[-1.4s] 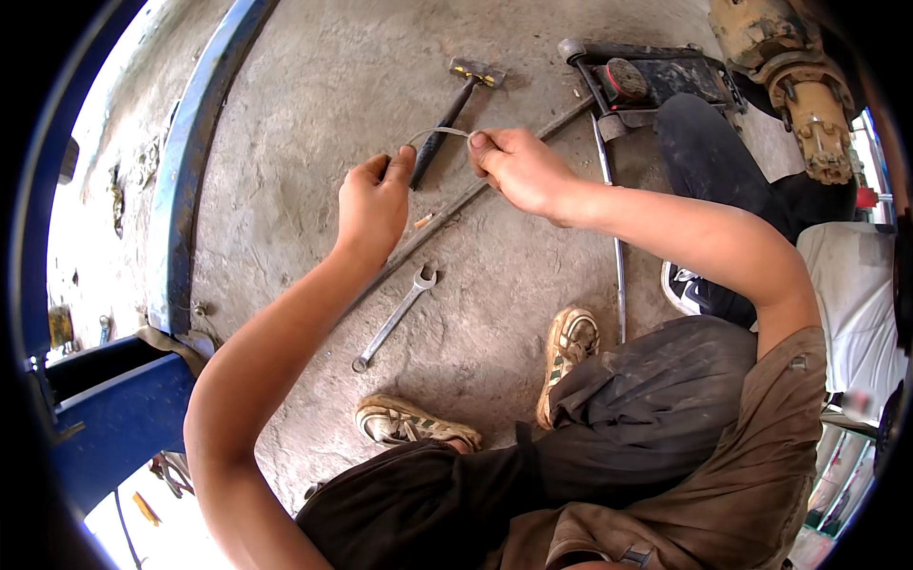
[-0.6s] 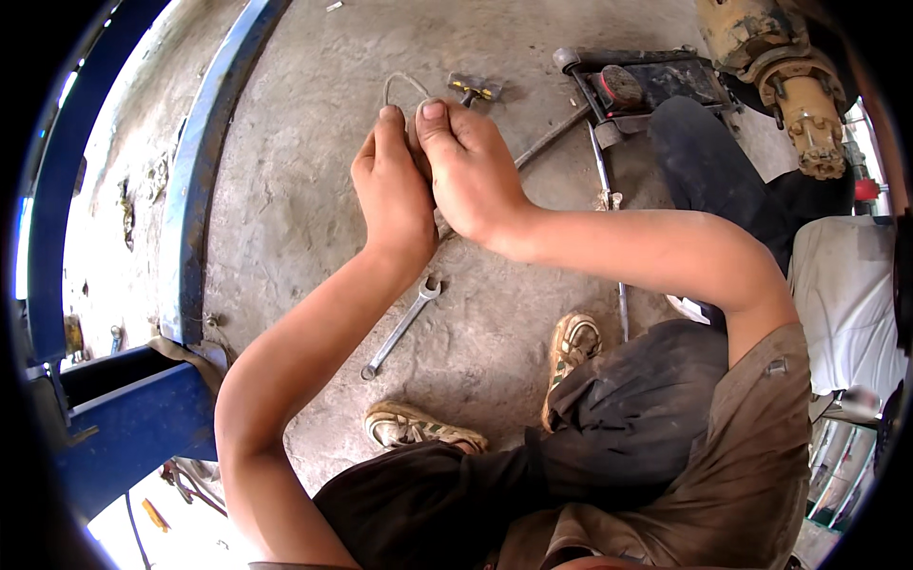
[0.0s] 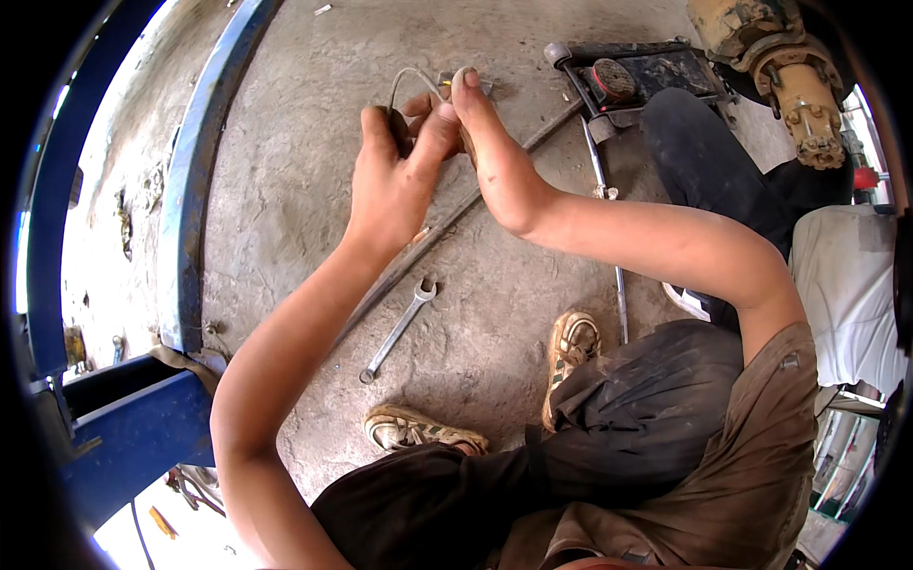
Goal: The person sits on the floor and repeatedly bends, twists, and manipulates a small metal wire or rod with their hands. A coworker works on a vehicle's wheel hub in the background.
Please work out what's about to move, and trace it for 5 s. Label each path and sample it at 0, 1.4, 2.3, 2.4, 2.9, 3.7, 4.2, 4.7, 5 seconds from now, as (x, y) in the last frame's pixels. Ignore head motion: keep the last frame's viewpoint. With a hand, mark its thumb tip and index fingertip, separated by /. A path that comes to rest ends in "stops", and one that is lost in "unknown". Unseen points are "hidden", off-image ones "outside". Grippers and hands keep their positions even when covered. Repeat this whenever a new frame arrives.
thin bent metal wire: (408, 70) (402, 68) (384, 59) (382, 60) (383, 78) (388, 75) (388, 100) (397, 97) (405, 119)
left hand: (448, 111)/(421, 121) (444, 139)/(402, 143) (439, 128)/(407, 126) (435, 130)/(407, 126) (422, 140)/(383, 143) (428, 131)/(383, 146) (387, 126)/(382, 149) (389, 126)/(378, 152) (389, 153)/(373, 169)
right hand: (475, 74)/(417, 123) (414, 101)/(408, 74) (402, 74)/(388, 80) (401, 76)/(383, 83) (384, 92)/(397, 106) (401, 84)/(394, 101) (405, 141)/(402, 158) (430, 132)/(418, 153) (447, 144)/(445, 155)

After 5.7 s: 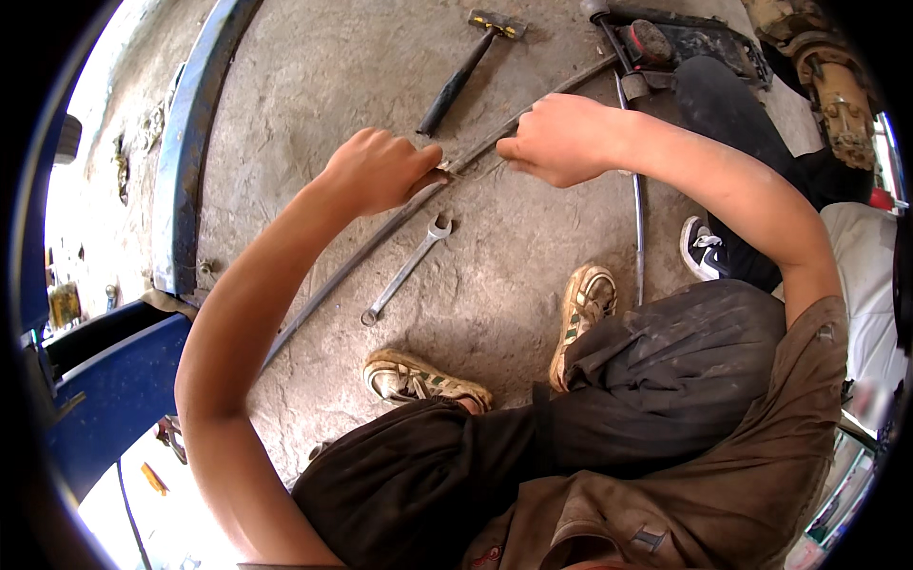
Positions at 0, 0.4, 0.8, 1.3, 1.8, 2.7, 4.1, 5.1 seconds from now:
thin bent metal wire: (468, 177) (465, 144) (455, 72) (467, 55) (447, 70) (484, 47) (429, 73) (540, 162)
left hand: (445, 179)/(418, 167) (453, 143)/(424, 147) (434, 104)/(417, 130) (430, 80)/(431, 85) (427, 87)/(429, 96) (426, 83)/(425, 82) (411, 83)/(410, 102) (456, 140)/(455, 158)
right hand: (526, 161)/(527, 156) (493, 132)/(501, 136) (469, 78)/(480, 101) (486, 52)/(494, 84) (442, 55)/(462, 85) (451, 86)/(457, 101) (435, 76)/(446, 72) (450, 129)/(471, 150)

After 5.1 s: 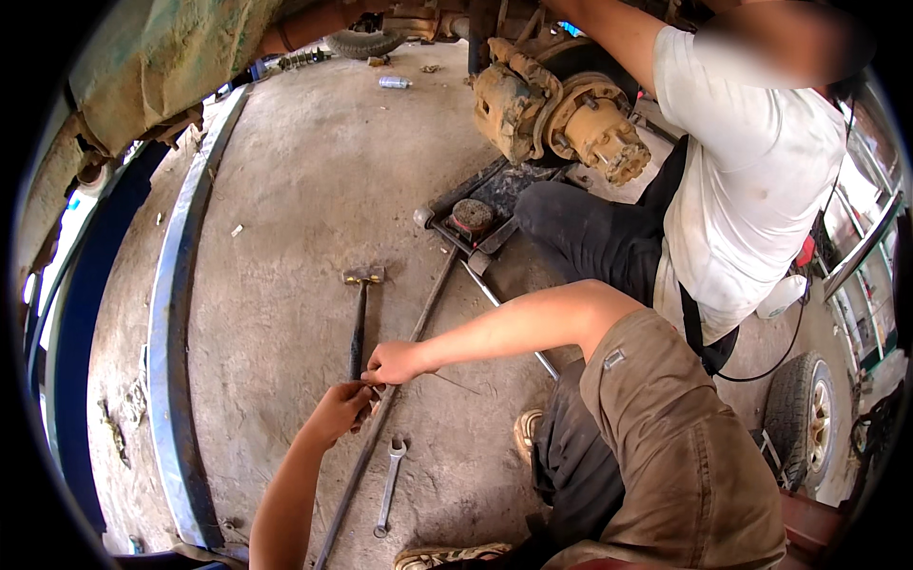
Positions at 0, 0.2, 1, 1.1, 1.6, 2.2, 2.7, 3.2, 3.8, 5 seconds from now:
thin bent metal wire: (432, 373) (432, 372) (389, 398) (389, 400) (414, 415) (435, 420) hidden hidden (423, 404) (445, 398)
left hand: (370, 388)/(376, 400) (374, 389)/(377, 394) (388, 404)/(388, 401) (387, 400)/(385, 397) (413, 425)/(417, 416) (434, 431)/(433, 430) (433, 425)/(435, 414) (423, 418)/(417, 407) (416, 415)/(409, 413) (417, 416)/(408, 406)
right hand: (364, 381)/(385, 388) (370, 380)/(385, 387) (393, 403)/(393, 390) (393, 401)/(392, 387) (422, 424)/(426, 417) (439, 432)/(442, 425) (437, 426)/(440, 420) (428, 417)/(433, 415) (422, 411)/(423, 411) (423, 411)/(433, 406)

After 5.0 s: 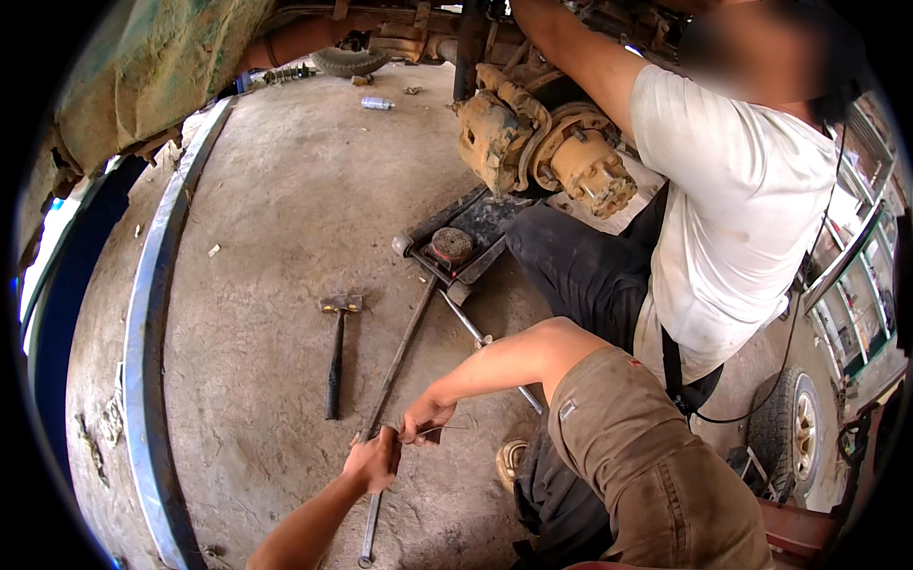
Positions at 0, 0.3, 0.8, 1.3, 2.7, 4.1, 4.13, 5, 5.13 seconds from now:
thin bent metal wire: (425, 432) (426, 431) (420, 421) (416, 419) (429, 417) (436, 441) (437, 443) (440, 457) (442, 456)
left hand: (397, 450)/(387, 440) (394, 450)/(385, 440) (388, 444)/(379, 436) (386, 438)/(379, 420) (374, 432)/(370, 424) (385, 446)/(378, 441) (386, 448)/(380, 443) (393, 463)/(386, 456) (396, 466)/(390, 459)
right hand: (403, 445)/(413, 439) (400, 446)/(411, 440) (389, 428)/(403, 432) (398, 420)/(407, 425) (383, 406)/(394, 426) (390, 434)/(405, 450) (392, 436)/(407, 451) (401, 450)/(418, 459) (404, 458)/(420, 462)

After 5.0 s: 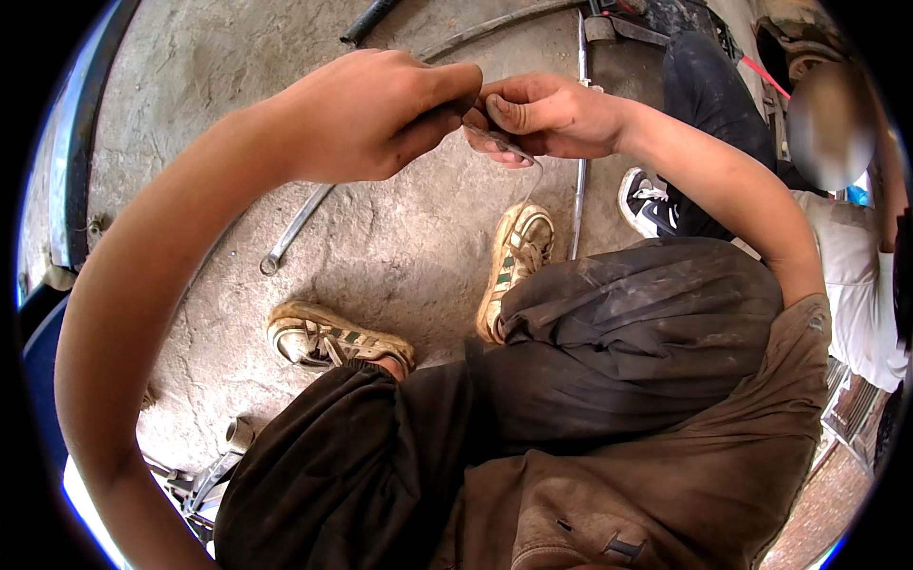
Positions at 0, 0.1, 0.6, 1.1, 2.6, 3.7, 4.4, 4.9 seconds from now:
thin bent metal wire: (538, 164) (537, 165) (503, 194) (478, 191) (496, 168) (516, 149) (483, 145) (487, 138)
left hand: (444, 124)/(443, 105) (443, 133)/(442, 115) (436, 161)/(432, 146) (423, 159)/(412, 159) (426, 134)/(425, 131) (440, 114)/(435, 114) (422, 127)/(414, 137) (422, 125)/(413, 135)
right hand: (487, 109)/(490, 143) (480, 124)/(483, 150) (454, 173)/(469, 182) (432, 170)/(443, 173) (444, 131)/(469, 151) (467, 106)/(493, 136) (435, 132)/(446, 140) (433, 125)/(451, 136)

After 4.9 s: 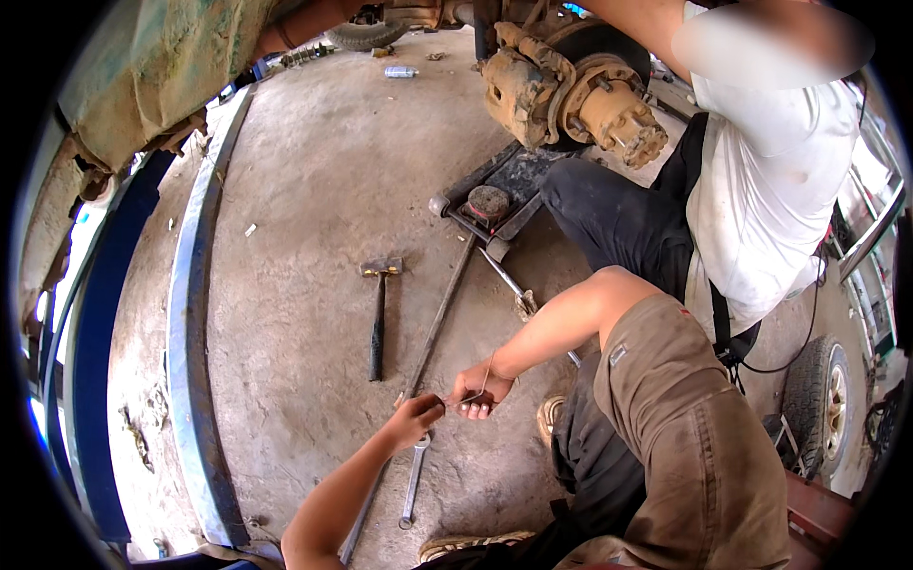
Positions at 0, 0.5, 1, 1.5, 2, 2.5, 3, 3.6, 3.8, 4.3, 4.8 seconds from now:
thin bent metal wire: (481, 392) (471, 401) (472, 391) (463, 386) (473, 396) (474, 409) (478, 408) (472, 410) (476, 408) (474, 415) (450, 406)
left hand: (441, 411)/(442, 417) (443, 411)/(441, 413) (437, 410)/(434, 411) (432, 399)/(432, 401) (438, 397)/(435, 393) (437, 410)/(436, 406) (434, 404)/(435, 397) (433, 412)/(431, 407) (437, 410)/(434, 406) (449, 419)/(443, 415) (436, 412)/(435, 408)
right hand: (447, 406)/(461, 406) (448, 408)/(458, 408) (444, 404)/(455, 404) (436, 394)/(445, 398) (445, 395)/(456, 398) (446, 410)/(453, 413) (457, 409)/(453, 411) (451, 410)/(457, 415) (453, 408)/(458, 413) (465, 417)/(469, 420) (454, 406)/(459, 408)

